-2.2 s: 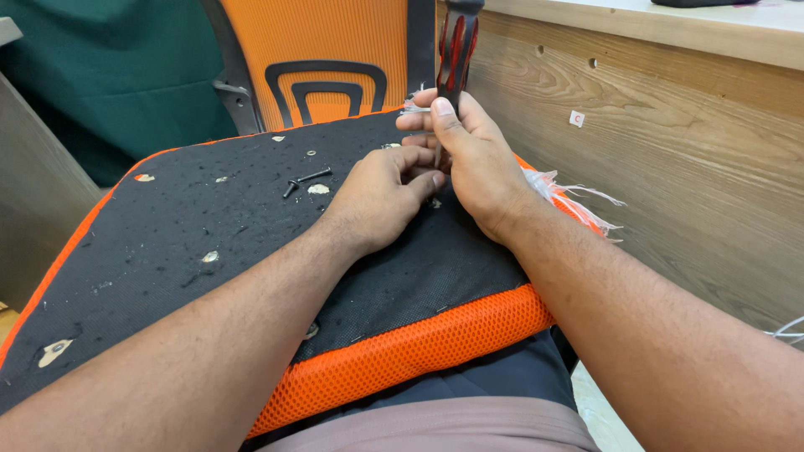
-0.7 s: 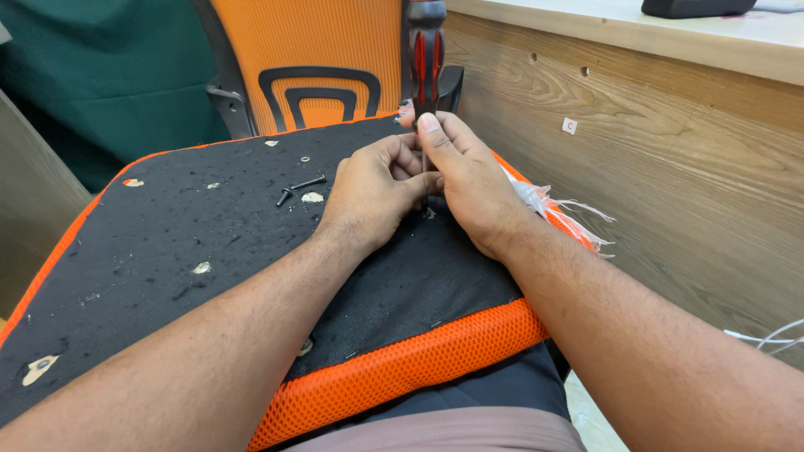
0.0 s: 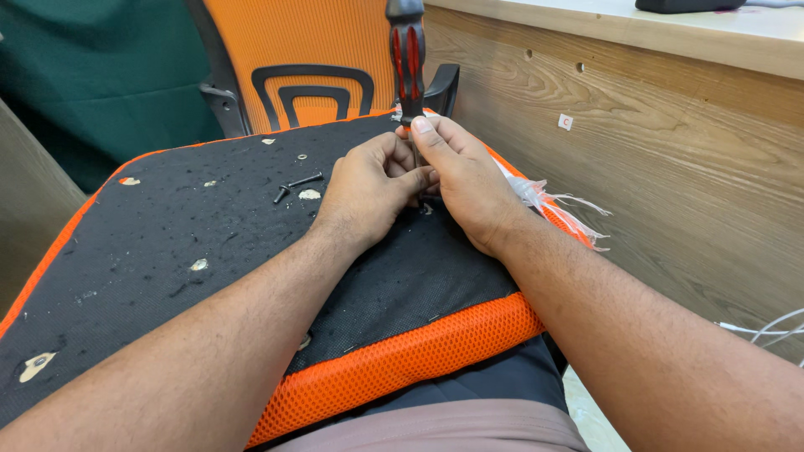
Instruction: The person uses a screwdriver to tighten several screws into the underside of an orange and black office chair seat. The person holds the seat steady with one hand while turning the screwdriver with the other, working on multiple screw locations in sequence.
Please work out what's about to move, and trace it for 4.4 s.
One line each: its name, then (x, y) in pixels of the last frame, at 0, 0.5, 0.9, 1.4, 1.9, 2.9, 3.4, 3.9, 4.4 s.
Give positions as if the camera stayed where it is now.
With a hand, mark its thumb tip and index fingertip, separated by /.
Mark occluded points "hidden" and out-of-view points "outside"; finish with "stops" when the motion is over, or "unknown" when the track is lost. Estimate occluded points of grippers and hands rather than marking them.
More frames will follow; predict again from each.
red and black screwdriver: (411, 90) (430, 92) (439, 97) (442, 98) (433, 93) (447, 96) (423, 93) (424, 92) (448, 94)
left hand: (434, 172)/(410, 180) (434, 197)/(423, 188) (440, 197)/(423, 188) (431, 207)/(409, 209) (427, 209)/(419, 204) (405, 204)/(392, 213) (394, 200)/(378, 211) (398, 202)/(379, 219) (397, 204)/(380, 221)
right hand: (425, 122)/(400, 136) (426, 124)/(405, 140) (412, 149)/(409, 161) (418, 157)/(416, 161) (423, 152)/(419, 143) (426, 152)/(415, 153) (417, 163)/(415, 157) (417, 164)/(410, 159) (426, 159)/(414, 158)

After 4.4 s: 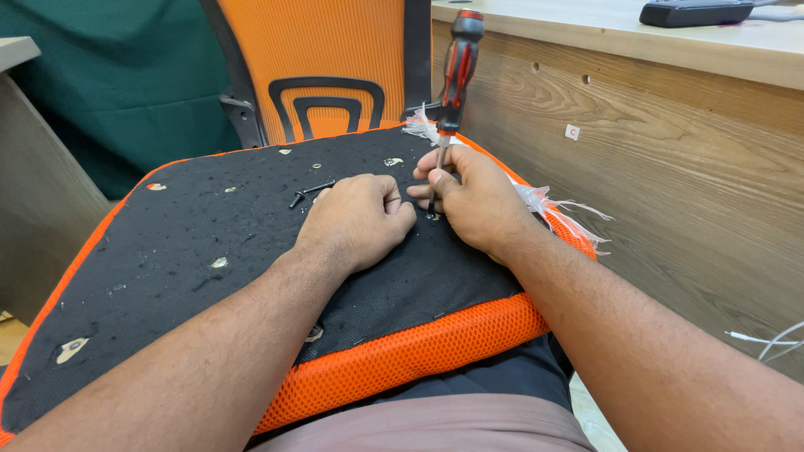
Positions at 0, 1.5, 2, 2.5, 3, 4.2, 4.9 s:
red and black screwdriver: (452, 107) (435, 108) (435, 109) (433, 109) (417, 108) (426, 105) (427, 107)

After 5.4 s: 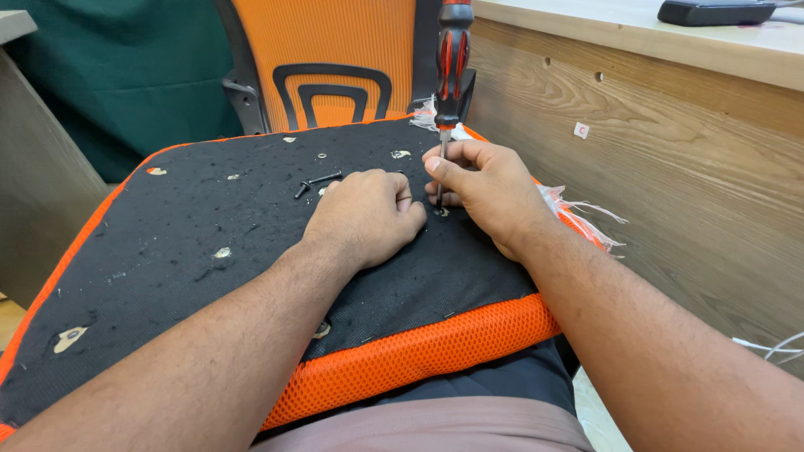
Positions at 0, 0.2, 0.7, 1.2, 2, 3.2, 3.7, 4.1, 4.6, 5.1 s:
red and black screwdriver: (448, 99) (443, 101) (426, 101) (435, 101) (461, 100) (497, 102) (495, 102) (494, 105) (464, 99) (448, 102)
left hand: (411, 214)/(394, 227) (411, 213)/(394, 228) (411, 212)/(396, 224) (412, 216)/(396, 226) (409, 206)/(397, 213) (436, 220)/(422, 217) (438, 218)/(418, 217) (439, 219)/(420, 226) (439, 202)/(422, 216) (442, 208)/(431, 210)
right hand: (432, 163)/(426, 165) (429, 166)/(434, 165) (426, 169)/(422, 173) (429, 169)/(429, 165) (440, 158)/(425, 168) (455, 149)/(449, 150) (453, 150)/(449, 149) (455, 150)/(449, 151) (438, 160)/(436, 161) (433, 169)/(440, 167)

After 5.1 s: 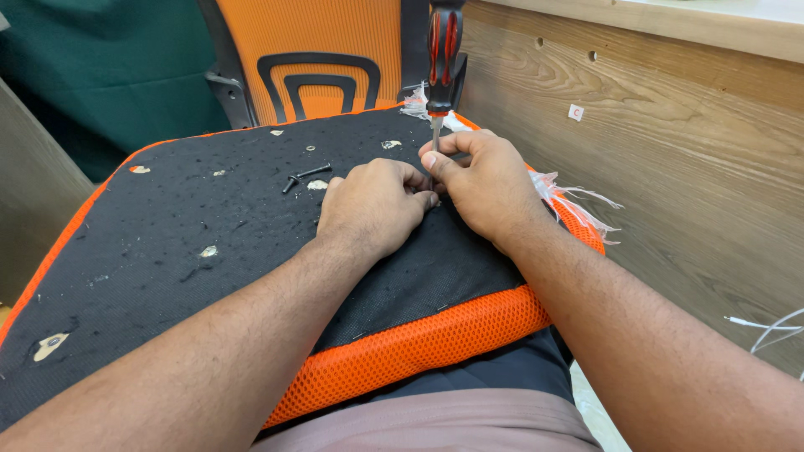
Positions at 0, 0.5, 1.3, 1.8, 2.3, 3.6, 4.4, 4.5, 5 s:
red and black screwdriver: (440, 89) (445, 93) (453, 96) (443, 96) (445, 98) (449, 102) (457, 109) (458, 107) (454, 95)
left hand: (437, 199)/(426, 201) (435, 188)/(428, 191) (440, 195)/(426, 202) (433, 182)/(433, 171) (434, 183)/(426, 186) (437, 184)/(437, 177) (444, 185)/(435, 179) (447, 184)/(438, 180) (436, 200)/(426, 192)
right hand: (426, 159)/(433, 157) (427, 165)/(426, 177) (431, 150)/(439, 151) (431, 155)/(432, 153) (430, 154)/(428, 150) (427, 155)/(419, 147) (432, 150)/(423, 145) (433, 147)/(430, 146) (436, 145)/(437, 149)

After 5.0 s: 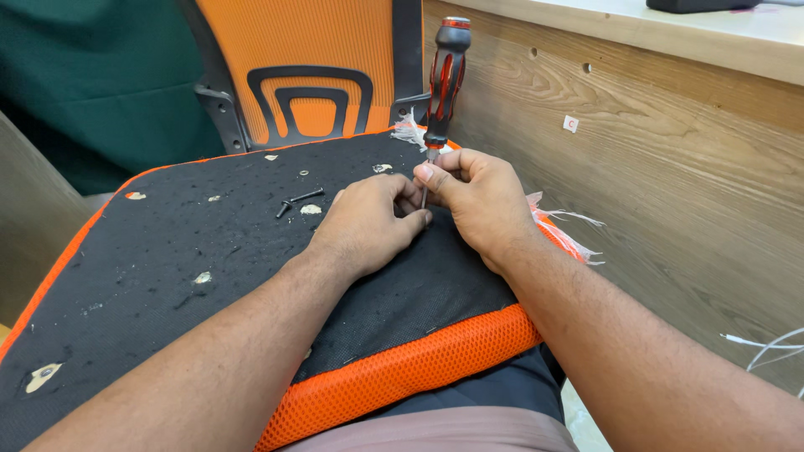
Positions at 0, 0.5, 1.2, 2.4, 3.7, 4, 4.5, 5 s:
red and black screwdriver: (438, 121) (423, 119) (432, 122) (435, 124) (433, 125) (419, 121) (429, 118) (434, 118)
left hand: (424, 221)/(414, 212) (428, 224)/(409, 228) (432, 229)/(408, 231) (427, 227)/(408, 228) (425, 223)/(402, 223) (424, 222)/(397, 216) (419, 224)/(404, 222) (421, 226)/(411, 217)
right hand: (422, 169)/(424, 172) (414, 170)/(409, 175) (421, 181)/(416, 178) (421, 182)/(418, 173) (409, 171)/(413, 172) (407, 171)/(408, 177) (419, 168)/(417, 173) (415, 164)/(417, 173)

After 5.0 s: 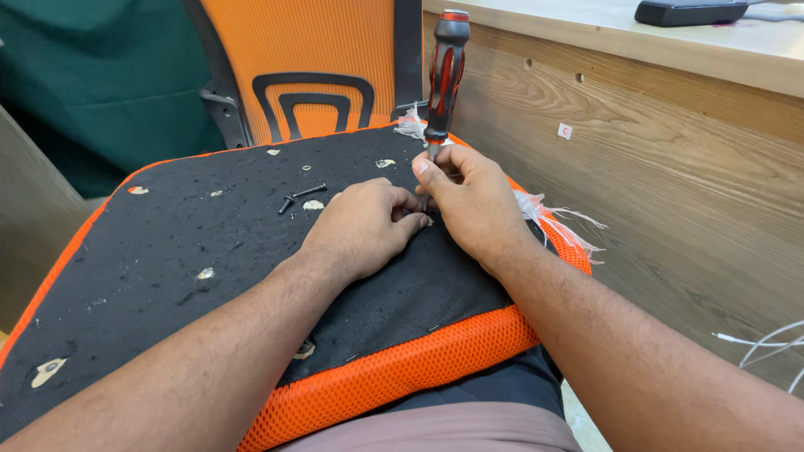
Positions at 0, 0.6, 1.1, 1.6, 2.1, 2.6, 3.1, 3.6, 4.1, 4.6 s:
red and black screwdriver: (438, 116) (431, 114) (434, 115) (427, 118) (417, 120) (418, 120) (428, 117) (435, 121) (428, 119) (425, 120)
left hand: (424, 224)/(414, 215) (426, 225)/(408, 223) (418, 211)/(410, 215) (422, 191)/(429, 194) (425, 188)/(430, 198) (426, 190)/(429, 193) (425, 195)/(428, 192) (422, 197)/(428, 199) (420, 195)/(425, 198) (427, 199)/(430, 197)
right hand: (419, 161)/(420, 171) (420, 166)/(416, 167) (425, 161)/(412, 168) (420, 163)/(400, 167) (413, 170)/(398, 167) (408, 167)/(399, 165) (418, 162)/(406, 166) (416, 164)/(403, 167) stops

